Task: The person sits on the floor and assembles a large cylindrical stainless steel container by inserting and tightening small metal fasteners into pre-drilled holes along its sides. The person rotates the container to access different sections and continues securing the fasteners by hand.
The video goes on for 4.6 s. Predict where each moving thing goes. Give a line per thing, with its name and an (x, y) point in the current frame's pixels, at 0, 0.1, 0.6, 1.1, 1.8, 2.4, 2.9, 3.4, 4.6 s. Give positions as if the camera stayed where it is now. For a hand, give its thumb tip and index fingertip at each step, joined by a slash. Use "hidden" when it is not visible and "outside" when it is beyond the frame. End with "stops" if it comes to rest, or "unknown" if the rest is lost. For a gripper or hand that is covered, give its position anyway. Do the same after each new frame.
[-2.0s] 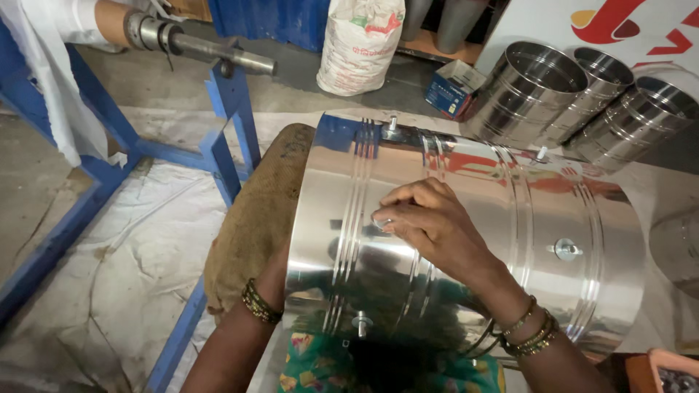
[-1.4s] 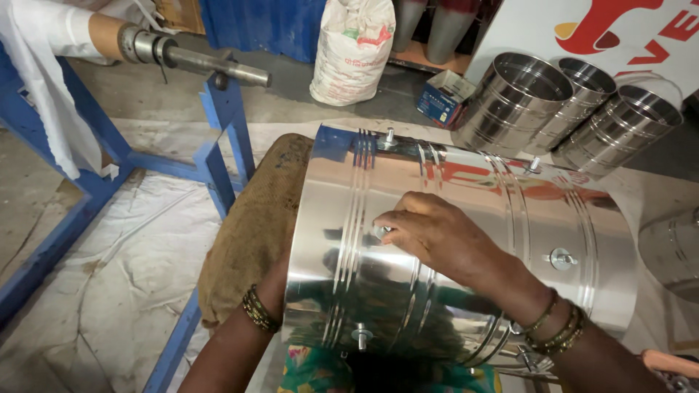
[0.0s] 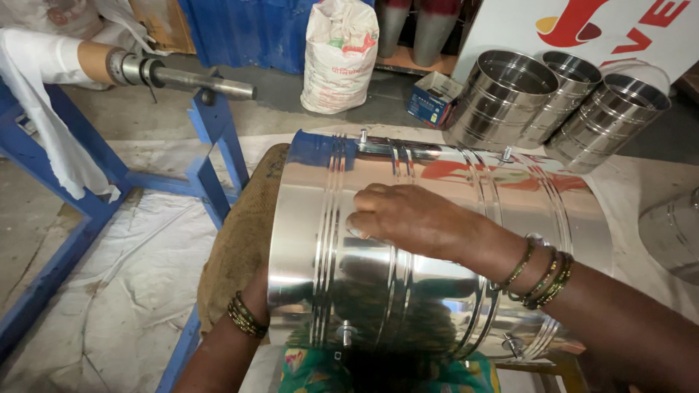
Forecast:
large ribbed stainless steel cylinder with fasteners: (437, 247) (437, 246) (433, 250) (439, 247) (430, 249) (439, 257) (442, 262) (438, 250) hidden
left hand: (311, 240)/(328, 241) (310, 238)/(327, 240) (308, 237)/(326, 240) (304, 236)/(324, 239) (259, 152)/(287, 158) (284, 226)/(285, 233) (269, 292)/(277, 305) (246, 288)/(285, 282) unknown
right hand: (377, 235)/(362, 225) (375, 235)/(367, 226) (367, 232)/(360, 225) (360, 241)/(362, 223) (547, 158)/(559, 148) (586, 224)/(597, 214) (599, 298)/(603, 289) (607, 297)/(628, 284) (356, 240)/(355, 227)

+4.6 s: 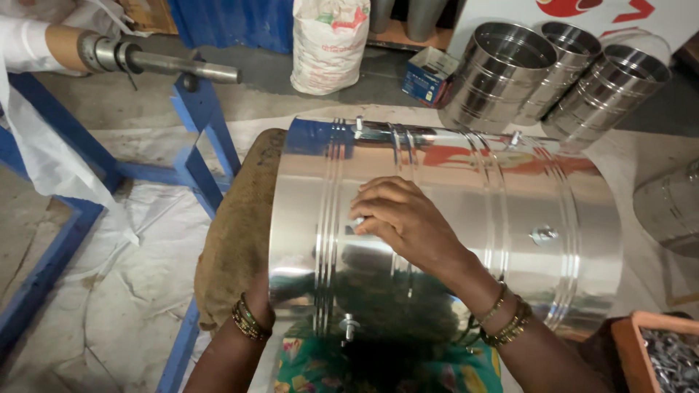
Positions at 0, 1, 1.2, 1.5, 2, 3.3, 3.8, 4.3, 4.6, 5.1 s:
large ribbed stainless steel cylinder with fasteners: hidden hidden hidden hidden hidden (447, 242) (430, 236) (426, 235) (430, 234) (457, 243)
right hand: (356, 234)/(355, 219) (367, 368)/(369, 338) (368, 363)/(364, 343) (373, 225)/(372, 201) (370, 230)/(372, 211) (536, 142)/(546, 113) (508, 133)/(503, 128) (504, 133)/(507, 131) (512, 136)/(514, 135) (547, 169)/(544, 166)

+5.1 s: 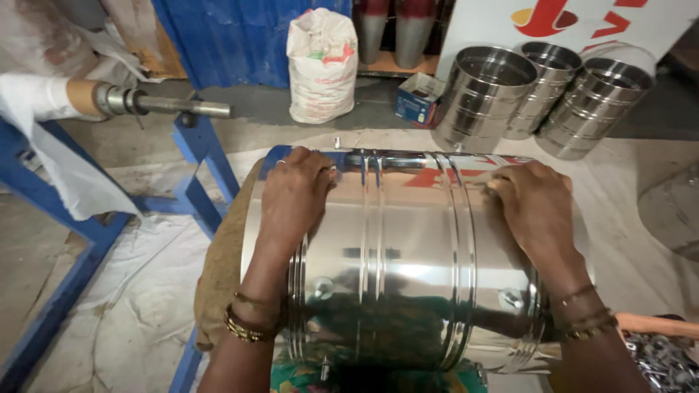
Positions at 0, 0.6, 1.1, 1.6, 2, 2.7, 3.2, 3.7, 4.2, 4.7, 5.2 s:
large ribbed stainless steel cylinder with fasteners: (415, 258) (413, 257) (410, 254) (411, 257) (412, 262) (410, 253) (408, 257) stops
left hand: (330, 174)/(328, 168) (326, 257)/(322, 243) (333, 151)/(330, 148) (340, 149)/(329, 151) (330, 193)/(323, 189) (339, 193)/(325, 187) (321, 167)/(304, 167) (328, 152)/(326, 145) (336, 153)/(328, 151) (334, 152)/(330, 151) (331, 160)/(326, 157)
right hand: (498, 183)/(496, 180) (499, 263)/(506, 255) (494, 261)/(503, 250) (500, 262)/(505, 249) (519, 212)/(523, 195) (497, 185)/(496, 182) (493, 223)/(496, 215) (485, 254)/(493, 237) (463, 152)/(461, 148) (466, 156)/(464, 159) (475, 167)/(480, 166)

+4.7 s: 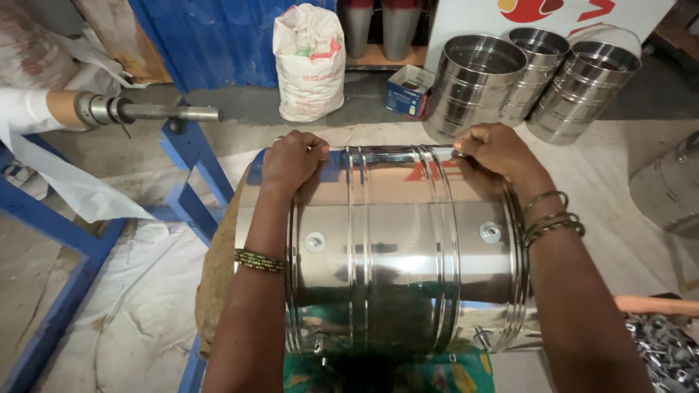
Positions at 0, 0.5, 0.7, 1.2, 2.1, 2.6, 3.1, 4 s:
left hand: (325, 148)/(321, 148) (322, 158)/(317, 154) (324, 184)/(319, 176) (321, 244)/(308, 234) (330, 234)/(307, 230) (312, 250)/(310, 243) (324, 197)/(311, 193) (320, 172)/(319, 162)
right hand: (461, 146)/(459, 148) (470, 157)/(475, 155) (487, 175)/(488, 172) (491, 235)/(496, 227) (491, 238)/(497, 233) (490, 241)/(496, 238) (494, 244)/(500, 240) (497, 176)/(495, 159)

